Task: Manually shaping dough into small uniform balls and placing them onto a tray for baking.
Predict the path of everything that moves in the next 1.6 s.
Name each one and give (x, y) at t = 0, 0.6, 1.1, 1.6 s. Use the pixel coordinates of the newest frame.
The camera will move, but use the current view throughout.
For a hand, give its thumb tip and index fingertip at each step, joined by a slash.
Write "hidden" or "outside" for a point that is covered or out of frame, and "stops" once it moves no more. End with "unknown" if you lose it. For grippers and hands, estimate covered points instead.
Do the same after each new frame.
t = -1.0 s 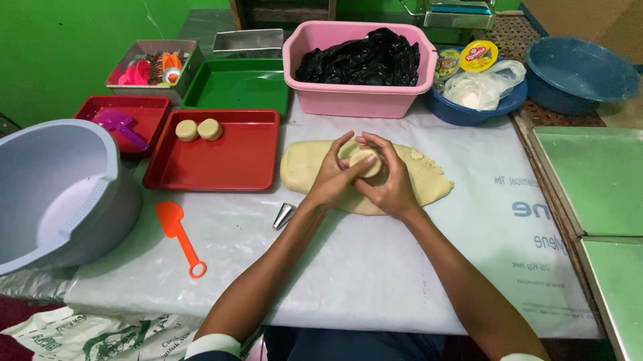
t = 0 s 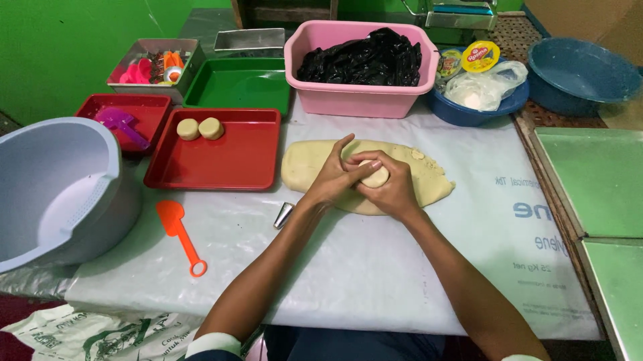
right hand: (354, 185)/(352, 160) (354, 181)/(358, 142) (355, 182)/(360, 138) (353, 183)/(362, 135)

